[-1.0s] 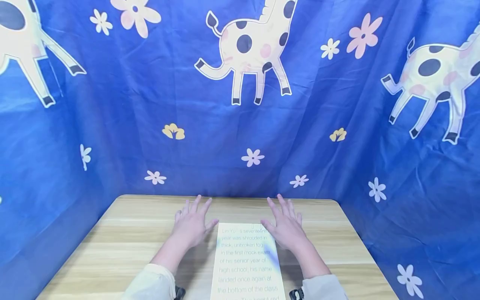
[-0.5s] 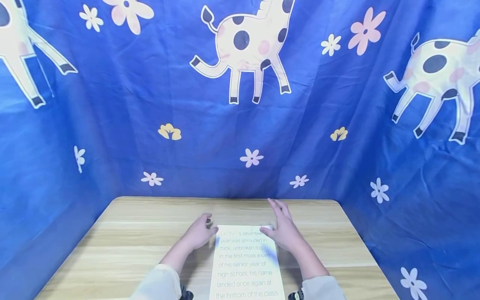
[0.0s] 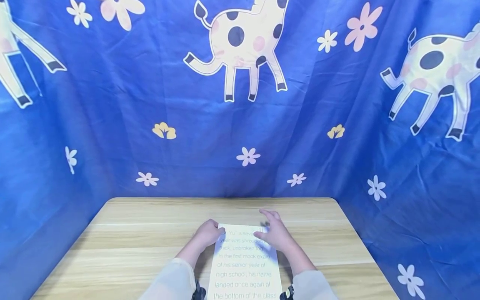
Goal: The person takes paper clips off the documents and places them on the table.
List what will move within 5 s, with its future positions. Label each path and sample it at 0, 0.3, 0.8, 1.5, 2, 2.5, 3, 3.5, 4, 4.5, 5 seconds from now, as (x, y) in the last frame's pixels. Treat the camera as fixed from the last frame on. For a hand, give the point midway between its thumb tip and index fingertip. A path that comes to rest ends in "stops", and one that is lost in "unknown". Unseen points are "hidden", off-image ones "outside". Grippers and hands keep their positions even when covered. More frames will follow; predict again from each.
right hand: (244, 223) (245, 225) (246, 228) stops

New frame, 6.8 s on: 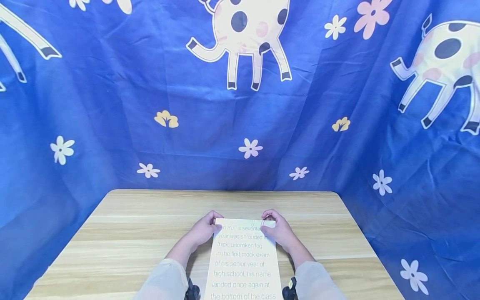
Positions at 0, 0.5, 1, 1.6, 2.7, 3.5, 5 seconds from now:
dark paper clip: (263, 223) (263, 222) (263, 221) (267, 218) (274, 215) (278, 211) hidden
right hand: (249, 225) (249, 224) (250, 223) (253, 221) (261, 215) (266, 213) (266, 224)

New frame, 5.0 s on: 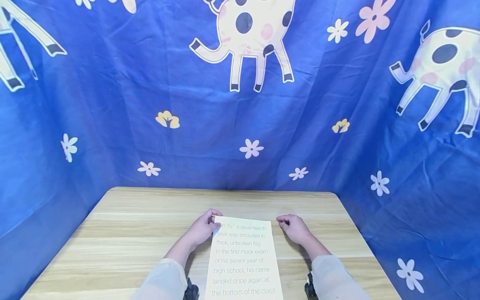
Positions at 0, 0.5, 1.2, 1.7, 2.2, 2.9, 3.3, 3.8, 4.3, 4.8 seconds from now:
light green paper clip: (251, 223) (251, 223) (251, 223) hidden hidden hidden (252, 220) (253, 219) (256, 216) (259, 213)
right hand: (266, 223) (267, 222) (258, 216) (238, 222) (238, 223) (238, 224) (239, 223) (240, 221) (243, 219) (246, 217)

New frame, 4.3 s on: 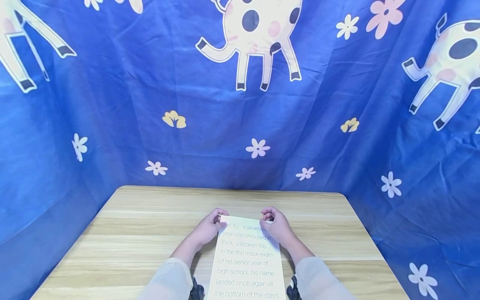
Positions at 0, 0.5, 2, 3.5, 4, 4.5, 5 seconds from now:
light green paper clip: (262, 216) (265, 213) (283, 215) hidden hidden hidden hidden
right hand: (249, 219) (252, 217) (269, 218) (267, 225) (267, 225) (269, 220) (273, 202)

